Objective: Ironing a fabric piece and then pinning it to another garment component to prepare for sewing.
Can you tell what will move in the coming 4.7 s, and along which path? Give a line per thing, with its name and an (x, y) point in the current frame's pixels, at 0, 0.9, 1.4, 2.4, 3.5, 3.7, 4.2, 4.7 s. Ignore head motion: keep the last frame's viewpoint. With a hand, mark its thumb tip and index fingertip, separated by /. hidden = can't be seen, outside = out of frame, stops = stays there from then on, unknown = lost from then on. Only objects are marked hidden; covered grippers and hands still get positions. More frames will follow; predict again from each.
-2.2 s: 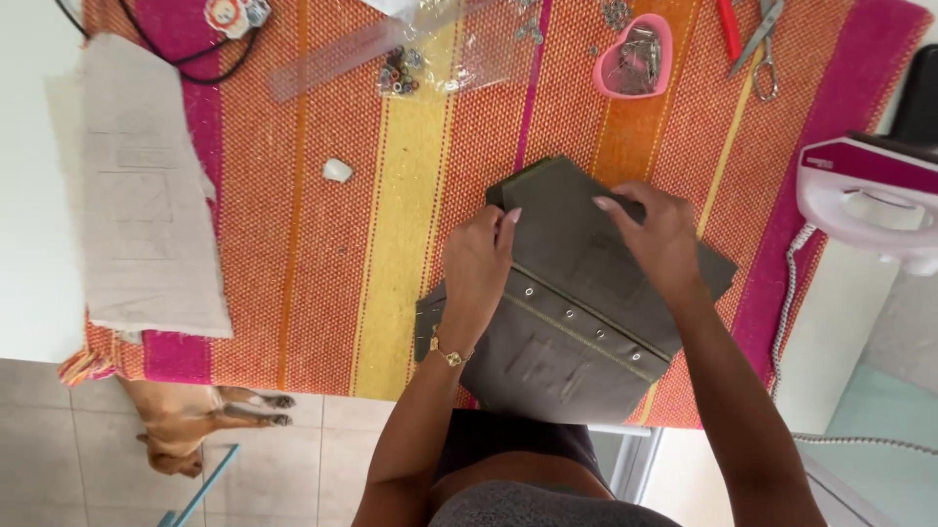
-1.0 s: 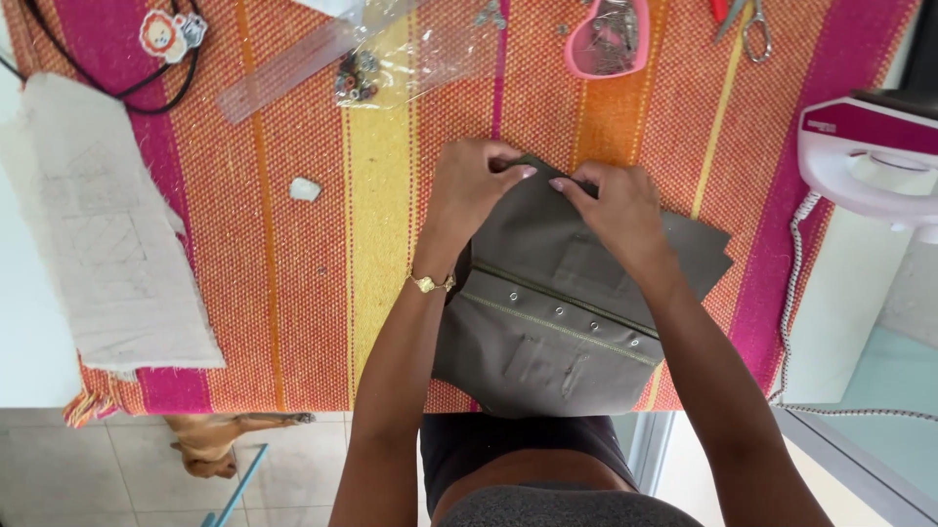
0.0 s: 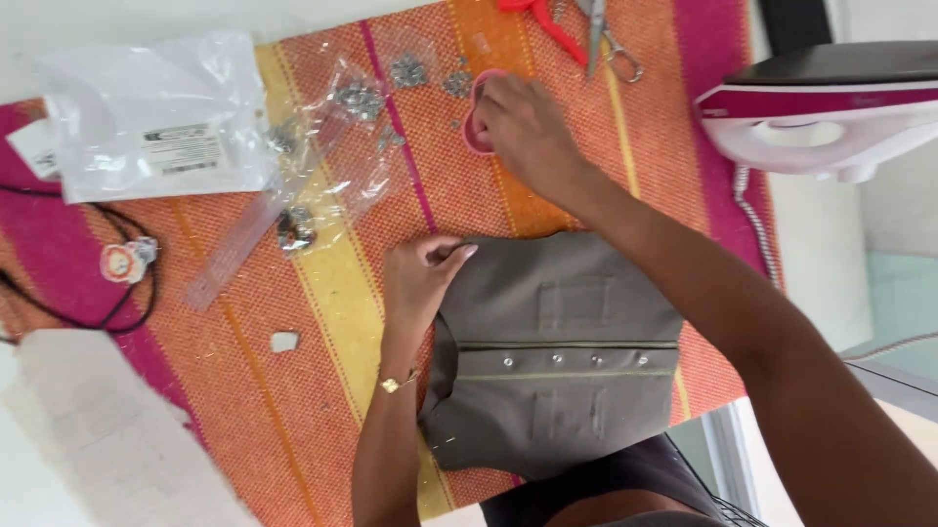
sewing pin: hidden hidden (528, 252) (490, 261) stops
left hand: (475, 245)/(468, 250) (473, 248)/(469, 247) (473, 251)/(468, 244) (477, 252)/(477, 243) (469, 257)/(467, 239) (461, 274)/(456, 261) (437, 263)/(438, 287) (457, 278)/(454, 273)
right hand: (483, 130)/(480, 121) (496, 124)/(494, 116) (520, 228)/(517, 230) (498, 261)/(497, 256) (521, 124)/(535, 132) (500, 137)/(516, 113) (502, 124)/(503, 122) (498, 119)/(505, 119)

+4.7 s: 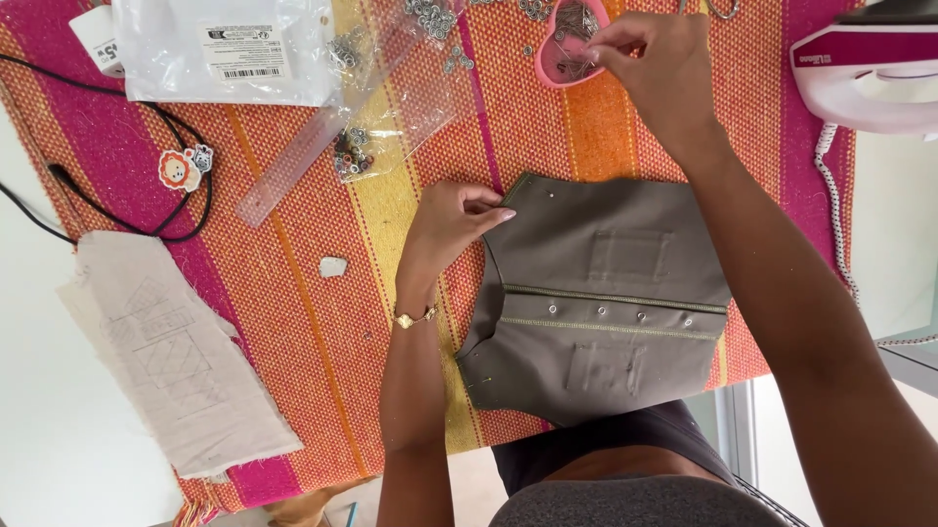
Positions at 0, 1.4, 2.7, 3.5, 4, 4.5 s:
sewing pin: (583, 54) (525, 212) (527, 223) (529, 223) (526, 218) (522, 213)
left hand: (515, 216)/(511, 212) (520, 202)/(515, 196) (514, 208)/(520, 192) (521, 212)/(524, 194) (510, 205)/(512, 187) (503, 230)/(505, 213)
right hand: (579, 45)/(586, 46) (533, 223)/(534, 216) (537, 223)/(536, 221) (537, 221)/(537, 218) (579, 189)/(575, 195) (581, 68)/(592, 35)

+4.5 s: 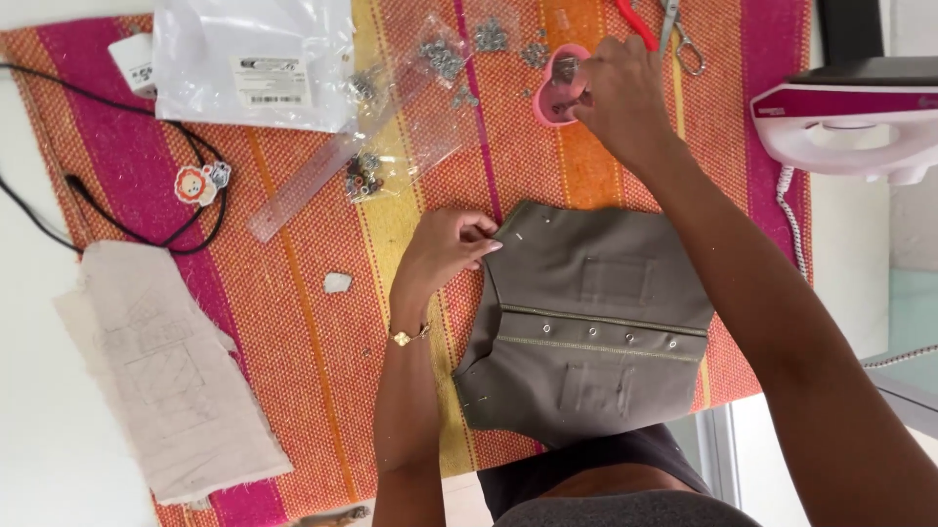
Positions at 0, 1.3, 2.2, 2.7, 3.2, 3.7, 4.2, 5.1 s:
sewing pin: hidden (590, 69) (591, 147) (545, 199) (501, 249) (499, 254) stops
left hand: (501, 251)/(503, 236) (493, 249)/(496, 236) (485, 233)/(491, 235) (491, 250)/(492, 239) stops
right hand: (571, 111)/(581, 83) (597, 78)/(591, 75) (592, 148)/(592, 138) (524, 235)/(526, 231) (512, 258)/(512, 254) stops

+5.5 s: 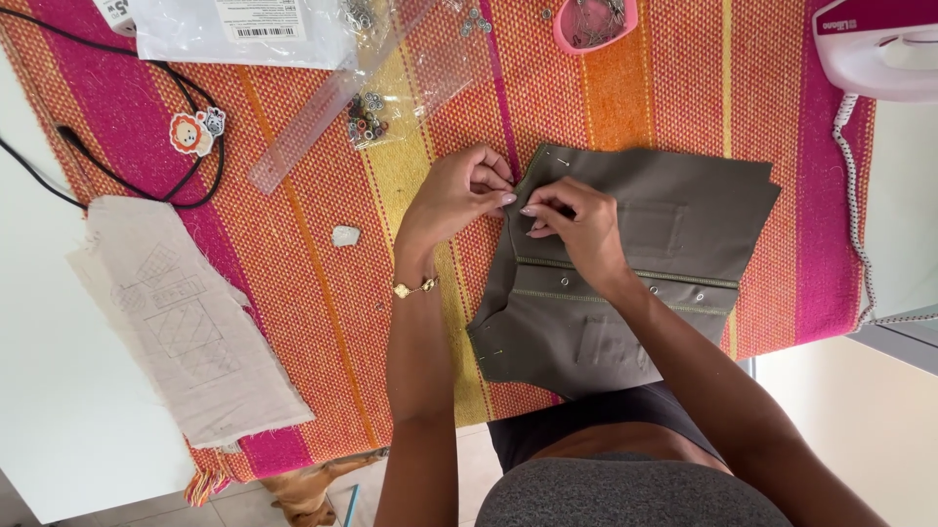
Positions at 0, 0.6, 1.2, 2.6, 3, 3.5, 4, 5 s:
olive green garment with snaps: (611, 274) (614, 272) (624, 274) (543, 187) (543, 164) (562, 192) (572, 201) (572, 261)
gold scissors with zebra-striped handle: hidden hidden hidden outside hidden hidden hidden (578, 473)
left hand: (507, 201)/(510, 175) (503, 190)/(506, 168) (558, 179)/(517, 205) (492, 343)/(506, 325) (500, 326)/(516, 310) (547, 347)/(534, 341) (514, 358)/(529, 350) (537, 391)/(531, 387)
right hand: (528, 207)/(530, 206) (638, 185)/(599, 205) (715, 258)/(724, 242) outside (453, 60)/(457, 66) (522, 114)/(525, 115) (641, 223)/(646, 221) (578, 520)/(572, 508)

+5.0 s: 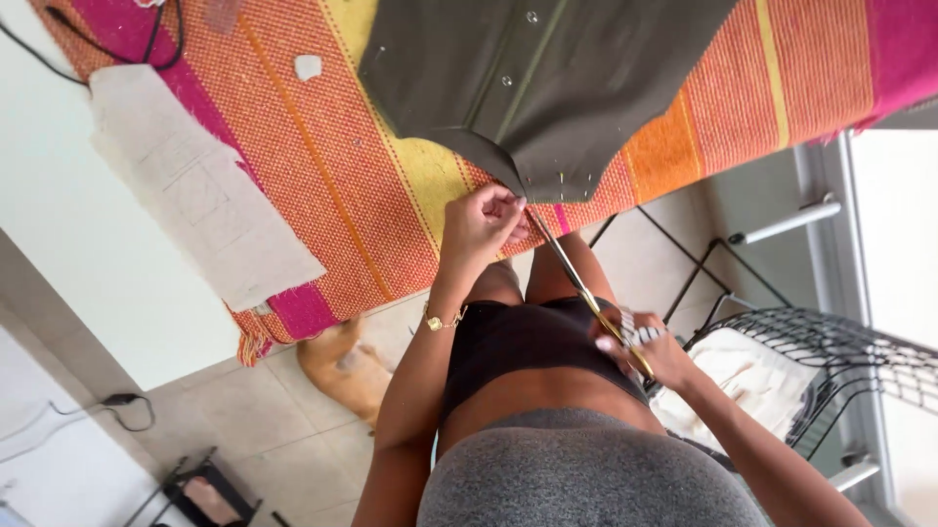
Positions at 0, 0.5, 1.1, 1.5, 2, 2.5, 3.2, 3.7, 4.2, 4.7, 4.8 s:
olive green garment with snaps: (535, 44) (539, 49) (532, 58) (533, 57) (539, 51) (541, 51) (548, 37) (554, 27) (556, 18) stops
gold scissors with zebra-striped handle: (591, 300) (558, 251) (559, 249) (563, 245) (557, 225) (556, 220) (544, 200) (549, 195) (549, 184) (527, 174) (528, 172)
right hand: (593, 343)/(590, 338) (558, 292)/(556, 285) (562, 285)/(560, 282) (569, 282)/(572, 279) (569, 260)/(583, 267) (568, 253)/(586, 262) (567, 232)/(591, 245) (574, 229)/(595, 235) (574, 208)/(594, 229) (553, 199)/(579, 216) (550, 197)/(581, 213)

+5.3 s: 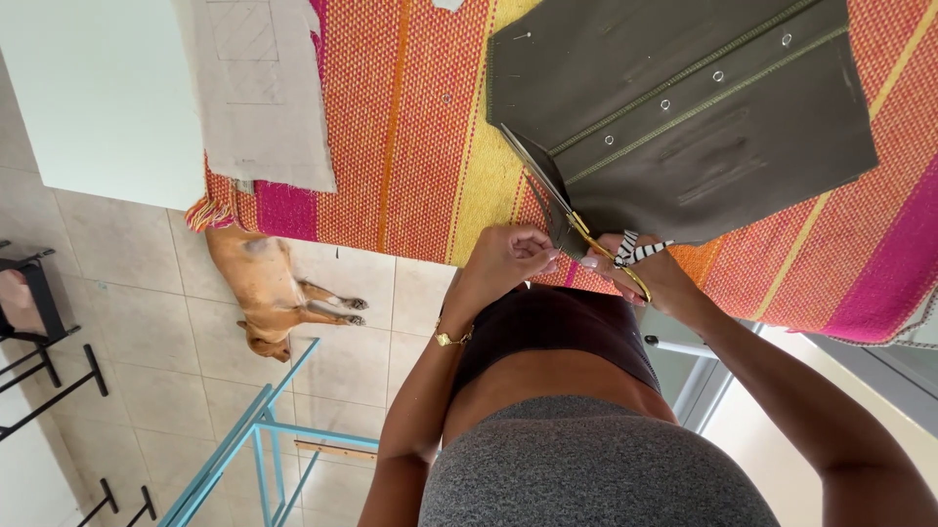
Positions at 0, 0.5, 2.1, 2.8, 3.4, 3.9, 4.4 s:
olive green garment with snaps: (670, 105) (676, 89) (666, 100) (666, 100) (666, 100) (666, 100) (665, 72)
gold scissors with zebra-striped handle: (576, 222) (590, 241) (919, 187) (910, 171) outside outside hidden
right hand: (586, 260)/(609, 278) (604, 281)/(615, 286) (858, 240)/(912, 222) (860, 225)/(924, 195) outside outside outside

